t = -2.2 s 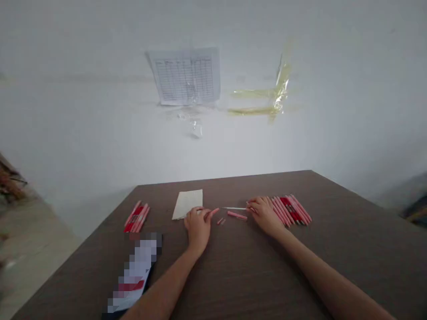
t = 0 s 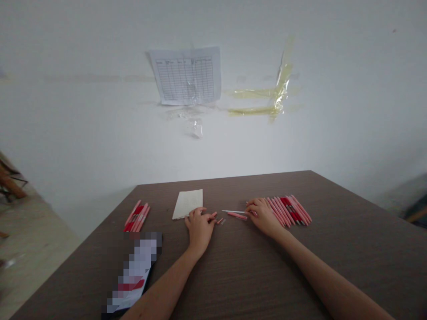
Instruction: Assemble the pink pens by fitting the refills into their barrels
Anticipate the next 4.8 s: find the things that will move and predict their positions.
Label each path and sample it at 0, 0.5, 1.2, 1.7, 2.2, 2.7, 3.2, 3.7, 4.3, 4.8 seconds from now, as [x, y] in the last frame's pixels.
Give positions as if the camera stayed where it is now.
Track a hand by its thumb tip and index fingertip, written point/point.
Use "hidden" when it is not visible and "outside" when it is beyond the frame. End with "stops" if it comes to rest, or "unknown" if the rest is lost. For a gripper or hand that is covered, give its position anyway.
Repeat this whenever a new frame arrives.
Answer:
left hand: [214, 219]/[215, 220] [214, 219]/[215, 218] [213, 219]/[215, 217] [206, 213]/[203, 208] [212, 216]/[203, 211] [211, 216]/[204, 210] [216, 219]/[217, 216] [219, 223]/[220, 222] [213, 213]/[211, 215] [212, 212]/[211, 214]
right hand: [246, 211]/[246, 213] [243, 217]/[244, 219] [241, 226]/[244, 224] [243, 216]/[242, 210] [243, 224]/[243, 209] [244, 224]/[243, 211] [242, 220]/[239, 213] [241, 219]/[238, 215] [230, 222]/[225, 217] [227, 223]/[224, 222]

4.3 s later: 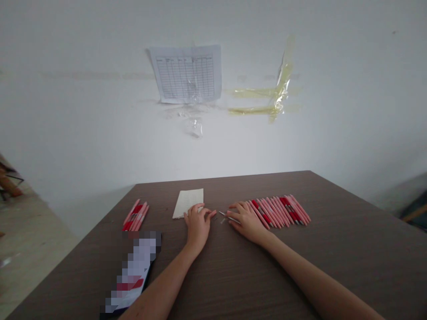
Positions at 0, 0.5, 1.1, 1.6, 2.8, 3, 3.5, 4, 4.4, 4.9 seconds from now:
left hand: [213, 212]/[211, 214] [212, 211]/[211, 214] [214, 214]/[216, 214] [222, 219]/[224, 221] [224, 222]/[226, 222] stops
right hand: [230, 221]/[225, 216] [227, 223]/[224, 221] [232, 218]/[229, 219] [234, 219]/[233, 217] [236, 220]/[233, 220] [234, 221]/[231, 220] [234, 221]/[232, 221] [233, 223]/[230, 215] [234, 222]/[233, 221] [234, 221]/[231, 221]

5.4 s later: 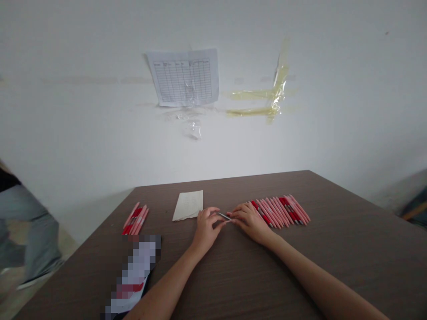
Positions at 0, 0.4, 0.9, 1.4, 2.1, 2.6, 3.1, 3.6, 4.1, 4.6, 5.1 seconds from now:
white pen refill: [228, 218] [228, 218] [228, 218] [228, 218] [228, 218] [228, 218] [228, 218] [228, 218] [228, 218] [228, 225] [226, 227]
pink pen rear barrel: [231, 214] [231, 214] [237, 216] [237, 213] [235, 216] [233, 218] [234, 211] [236, 208] [232, 221] [231, 222] [242, 210]
small pink pen end plug: [229, 221] [222, 218] [222, 217] [221, 216] [223, 218] hidden hidden hidden hidden hidden hidden
right hand: [233, 221]/[229, 216] [241, 218]/[241, 216] [244, 217]/[245, 217] [247, 211]/[244, 211] [243, 214]/[241, 214] [241, 216]/[239, 217] [242, 212]/[240, 211] [243, 211]/[242, 210] [239, 219]/[238, 220] [236, 222]/[234, 222] [244, 212]/[243, 215]

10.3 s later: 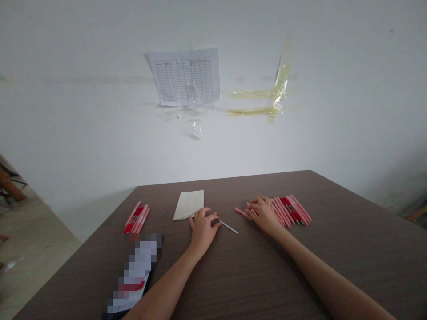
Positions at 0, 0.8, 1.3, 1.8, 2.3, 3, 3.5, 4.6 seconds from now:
white pen refill: [228, 227] [225, 225] [226, 223] [228, 221] [227, 222] [228, 222] [228, 222] [233, 215]
left hand: [218, 223]/[219, 220] [213, 222]/[214, 219] [211, 222]/[214, 221] [209, 221]/[212, 221] [210, 220]/[212, 219] [214, 221]/[217, 221] [216, 221]/[219, 222] [210, 219]/[212, 214]
right hand: [246, 209]/[247, 211] [236, 232]/[237, 228] [239, 227]/[241, 228] [240, 225]/[241, 225] [239, 225]/[240, 225] [240, 222]/[240, 223] [239, 222]/[238, 223] [242, 215]/[241, 216]

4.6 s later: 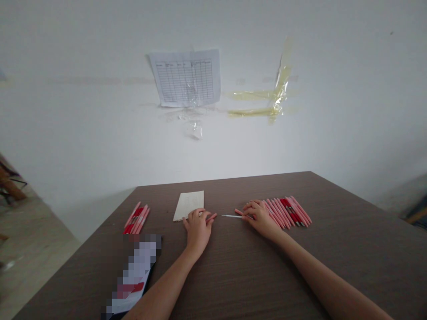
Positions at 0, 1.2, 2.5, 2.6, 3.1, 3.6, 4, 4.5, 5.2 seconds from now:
pink pen front barrel: [212, 217] [216, 218] [226, 222] [226, 222] [225, 221] [221, 218] stops
left hand: [210, 220]/[211, 215] [213, 219]/[214, 217] [223, 223]/[222, 222] [223, 224]/[222, 222] [222, 222]/[222, 221] [217, 219]/[217, 218] stops
right hand: [242, 216]/[241, 217] [243, 215]/[242, 215] [239, 220]/[238, 221] [239, 220]/[237, 222] [238, 220]/[236, 219] [242, 214]/[246, 215] [244, 216]/[249, 218] [250, 209]/[251, 210] [250, 212]/[249, 211]

